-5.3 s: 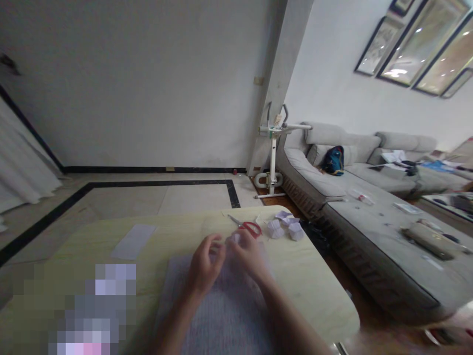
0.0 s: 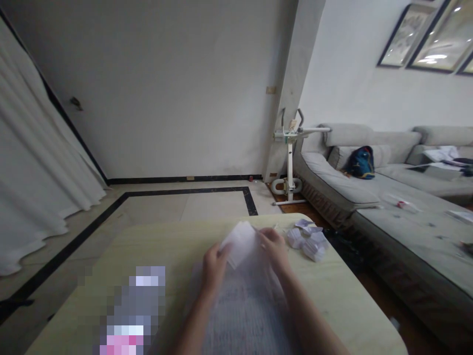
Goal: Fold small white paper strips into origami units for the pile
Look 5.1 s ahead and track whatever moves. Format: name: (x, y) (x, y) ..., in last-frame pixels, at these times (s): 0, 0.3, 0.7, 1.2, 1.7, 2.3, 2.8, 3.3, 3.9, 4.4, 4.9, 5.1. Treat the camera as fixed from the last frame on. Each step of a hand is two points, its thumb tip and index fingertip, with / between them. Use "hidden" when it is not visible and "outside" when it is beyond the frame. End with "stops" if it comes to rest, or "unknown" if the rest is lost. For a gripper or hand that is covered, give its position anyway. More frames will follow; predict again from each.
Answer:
small white paper strip: (241, 244) (240, 244) (253, 231) (248, 233) (238, 242) (240, 239) (245, 261) (239, 261) (240, 258) (241, 260) (240, 262) (242, 264)
small white paper strip: (236, 244) (235, 244) (223, 235) (212, 242) (208, 244) stops
left hand: (231, 244)/(228, 254) (228, 243)/(223, 257) (215, 239)/(216, 248) (210, 239)/(203, 230) (228, 243)/(227, 247) (229, 242)/(229, 244) (238, 250)/(240, 251) (234, 246)/(235, 248) (233, 246)/(234, 244) (233, 245)/(233, 244) (237, 246)/(237, 249) (239, 246)/(239, 255)
right hand: (258, 233)/(259, 235) (253, 236)/(252, 235) (266, 230)/(263, 232) (264, 231)/(262, 233) (250, 240)/(251, 240) (253, 238)/(256, 244) (249, 245)/(247, 245) (246, 246)/(245, 246) (252, 239)/(241, 240) unknown

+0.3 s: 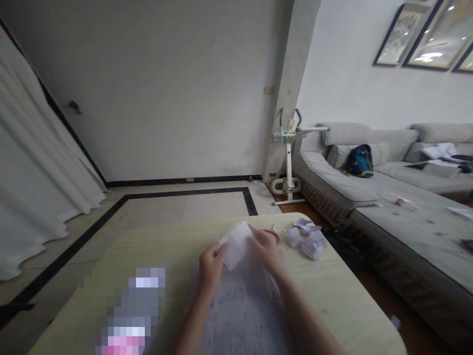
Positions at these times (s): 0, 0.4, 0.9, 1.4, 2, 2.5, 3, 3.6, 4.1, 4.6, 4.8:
small white paper strip: (239, 245) (251, 231) (247, 233) (236, 243) (238, 240) (244, 261) (238, 261) (239, 258) (240, 260) (239, 263) (241, 264)
small white paper strip: (234, 245) (222, 235) (211, 243) (207, 245) stops
left hand: (227, 243)/(221, 257) (213, 240)/(215, 249) (209, 240)/(202, 231) (227, 244)/(226, 247) (227, 242)/(228, 245) (237, 250)/(238, 252) (232, 247)/(234, 248) (232, 246)/(233, 244) (232, 246)/(232, 245) (235, 246)/(235, 250) (237, 247)/(238, 255)
right hand: (251, 236)/(250, 236) (264, 230)/(262, 232) (263, 231)/(260, 233) (248, 240)/(249, 240) (251, 238)/(255, 244) (247, 245)/(246, 245) (245, 246)/(244, 246) (250, 239)/(240, 240) unknown

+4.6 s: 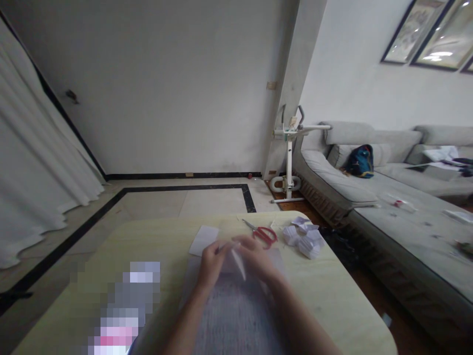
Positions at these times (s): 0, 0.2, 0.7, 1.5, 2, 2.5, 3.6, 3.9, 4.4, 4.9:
right hand: (237, 246)/(234, 241) (239, 244)/(239, 245) (239, 243)/(241, 253) (238, 244)/(240, 251) (238, 243)/(241, 250) (238, 244)/(243, 250) (238, 243)/(244, 250) (240, 242)/(239, 248) stops

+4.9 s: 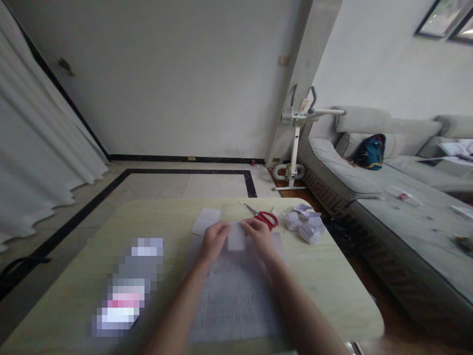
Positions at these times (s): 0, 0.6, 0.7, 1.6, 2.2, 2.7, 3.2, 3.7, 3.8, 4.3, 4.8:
small white paper strip: (236, 237) (236, 237) (236, 237) (237, 238) (238, 239) (238, 238) (235, 237) (236, 237) (236, 237) (231, 233) (226, 230)
left hand: (233, 225)/(235, 228) (232, 224)/(232, 231) (232, 224)/(232, 231) (233, 226)/(233, 219) (233, 226)/(234, 223) (234, 226)/(234, 223) (231, 224)/(232, 225) (233, 226)/(235, 230) (233, 226)/(235, 231) (227, 221)/(228, 227) (220, 219)/(223, 225)
right hand: (243, 223)/(241, 228) (242, 224)/(240, 228) (242, 223)/(240, 228) (243, 223)/(240, 228) (244, 224)/(242, 228) (245, 223)/(245, 229) (240, 226)/(243, 233) (243, 223)/(243, 232) (244, 223)/(244, 232) (236, 228)/(238, 235) (233, 234)/(234, 237)

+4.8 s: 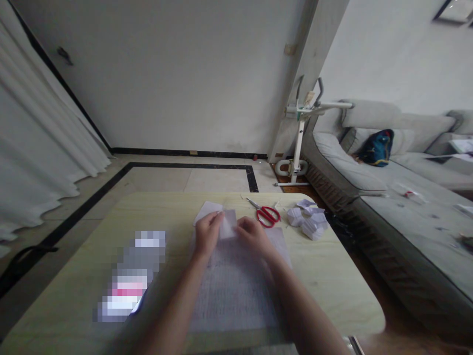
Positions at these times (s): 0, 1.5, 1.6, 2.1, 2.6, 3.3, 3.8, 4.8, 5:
small white paper strip: (228, 224) (241, 223) (241, 223) (237, 220) (235, 219) (238, 220) (243, 226) (238, 223) (238, 221)
left hand: (222, 213)/(225, 219) (237, 221)/(237, 228) (237, 220)/(237, 227) (233, 218)/(235, 223) (231, 217)/(231, 226) (232, 217)/(233, 221) (239, 223)/(241, 228) (235, 219)/(236, 222) (233, 219)/(235, 221)
right hand: (235, 228)/(236, 231) (248, 215)/(251, 225) (247, 216)/(249, 226) (244, 217)/(245, 229) (243, 219)/(244, 227) (245, 218)/(246, 221) (251, 216)/(253, 224) (247, 218)/(249, 228) (246, 218)/(247, 228)

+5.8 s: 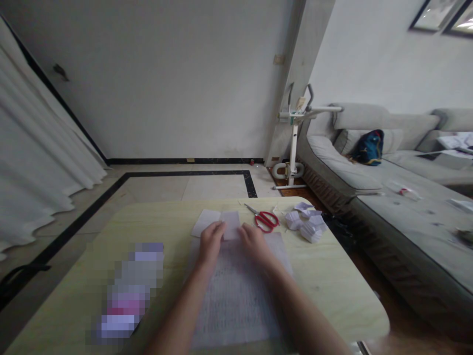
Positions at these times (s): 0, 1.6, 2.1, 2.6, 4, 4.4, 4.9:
small white paper strip: (230, 225) hidden hidden hidden (238, 238) (233, 227) (234, 232)
right hand: (238, 229)/(241, 240) (161, 256)/(153, 254) (161, 255)/(155, 255) (208, 221)/(206, 215) (242, 230)/(241, 229) (241, 224)/(235, 224) (239, 226)/(238, 232)

